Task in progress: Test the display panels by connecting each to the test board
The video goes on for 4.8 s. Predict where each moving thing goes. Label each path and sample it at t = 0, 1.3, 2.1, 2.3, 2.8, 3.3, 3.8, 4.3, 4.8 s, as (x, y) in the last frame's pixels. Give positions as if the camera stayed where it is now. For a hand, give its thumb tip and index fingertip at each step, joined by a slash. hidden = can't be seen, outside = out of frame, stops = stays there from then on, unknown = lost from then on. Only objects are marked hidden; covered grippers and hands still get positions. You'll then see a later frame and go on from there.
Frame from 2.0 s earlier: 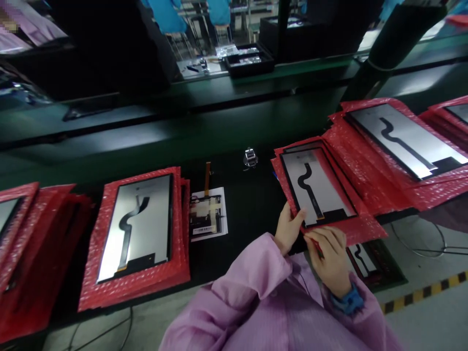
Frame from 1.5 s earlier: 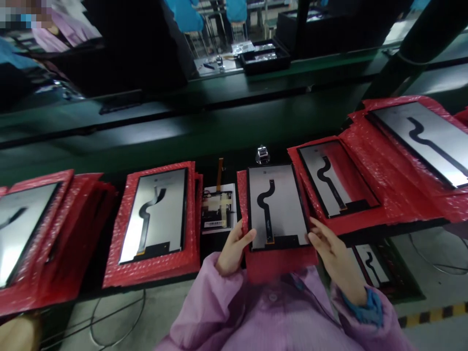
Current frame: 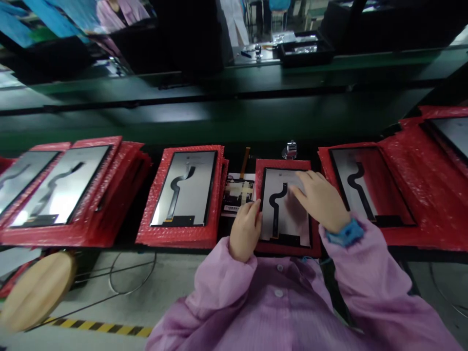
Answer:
orange test board ribbon cable: (245, 162) (244, 156) (256, 175) (263, 183) (265, 190) stops
left hand: (259, 211)/(262, 199) (246, 158)/(247, 158) (256, 171)/(259, 177) (260, 179)/(263, 183) (263, 188)/(262, 194) (263, 188)/(262, 194) (263, 188)/(263, 194) (266, 189)/(265, 193) (267, 190)/(263, 192)
right hand: (293, 187)/(294, 178) (270, 207)/(270, 187) (263, 194)/(272, 203) (267, 194)/(275, 202) (269, 190)/(273, 198) (269, 190)/(271, 196) stops

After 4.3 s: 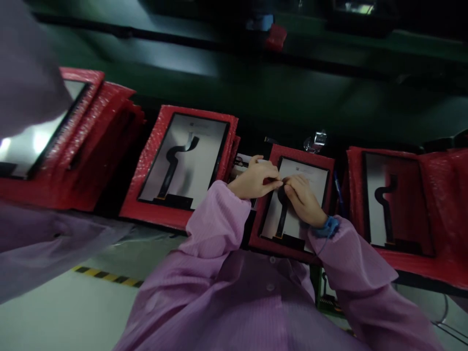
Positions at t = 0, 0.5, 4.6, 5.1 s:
display panel with black flex cable: (295, 205) (291, 203) (319, 201) (319, 201)

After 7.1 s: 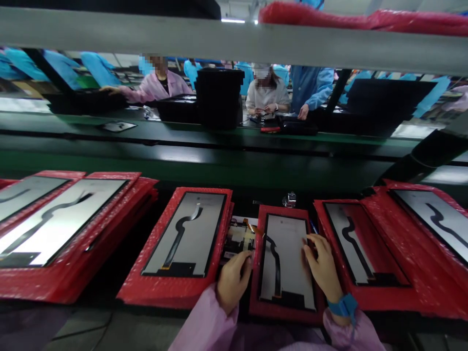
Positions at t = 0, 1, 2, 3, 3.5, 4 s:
display panel with black flex cable: (287, 260) (286, 259) (282, 258) (248, 254) (239, 245) (252, 232)
left hand: (247, 259)/(254, 255) (244, 257)/(249, 255) (243, 263)/(250, 251) (244, 239)/(255, 231) (240, 236)/(244, 232) (229, 234)/(244, 234)
right hand: (307, 245)/(305, 237) (308, 257)/(309, 245) (310, 278)/(312, 262) (273, 294)/(274, 252) (260, 288)/(257, 256) (268, 269)/(271, 241)

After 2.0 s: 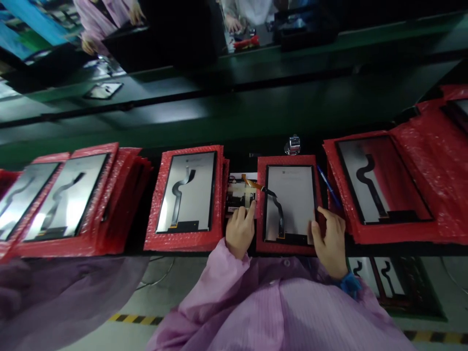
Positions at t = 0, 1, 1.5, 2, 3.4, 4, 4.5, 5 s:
display panel with black flex cable: (290, 204) (254, 205) (245, 198) (256, 185) hidden (267, 187) (264, 186) (262, 185)
clear protective film: hidden hidden hidden hidden hidden (258, 185) (258, 177) (259, 167)
left hand: (247, 214)/(254, 203) (233, 197)/(247, 186) (230, 193)/(236, 188) (218, 193)/(238, 190) unknown
right hand: (314, 222)/(317, 207) (263, 248)/(263, 208) (254, 240)/(253, 210) (265, 221)/(268, 195) (273, 227)/(270, 201) (298, 152)/(297, 161) unknown

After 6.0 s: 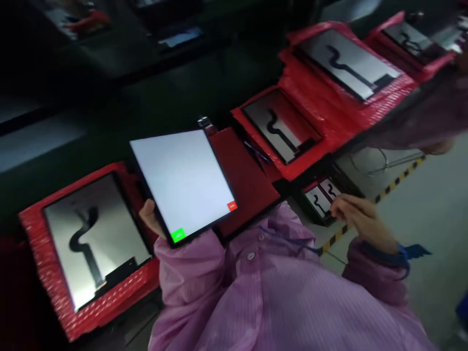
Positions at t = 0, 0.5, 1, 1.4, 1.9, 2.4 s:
display panel with black flex cable: (186, 183) (200, 182) (215, 180) (216, 168) (224, 177) (226, 168)

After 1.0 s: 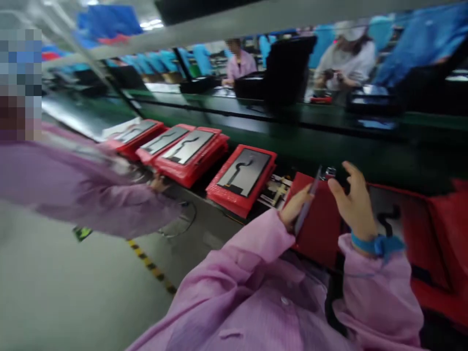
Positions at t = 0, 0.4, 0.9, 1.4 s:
left hand: (314, 197)/(316, 185) (309, 199)/(313, 193) (279, 210)/(282, 201) (283, 210)/(285, 200)
right hand: (334, 185)/(342, 169) (316, 169)/(319, 164) (316, 170)/(318, 164) (320, 171)/(322, 165)

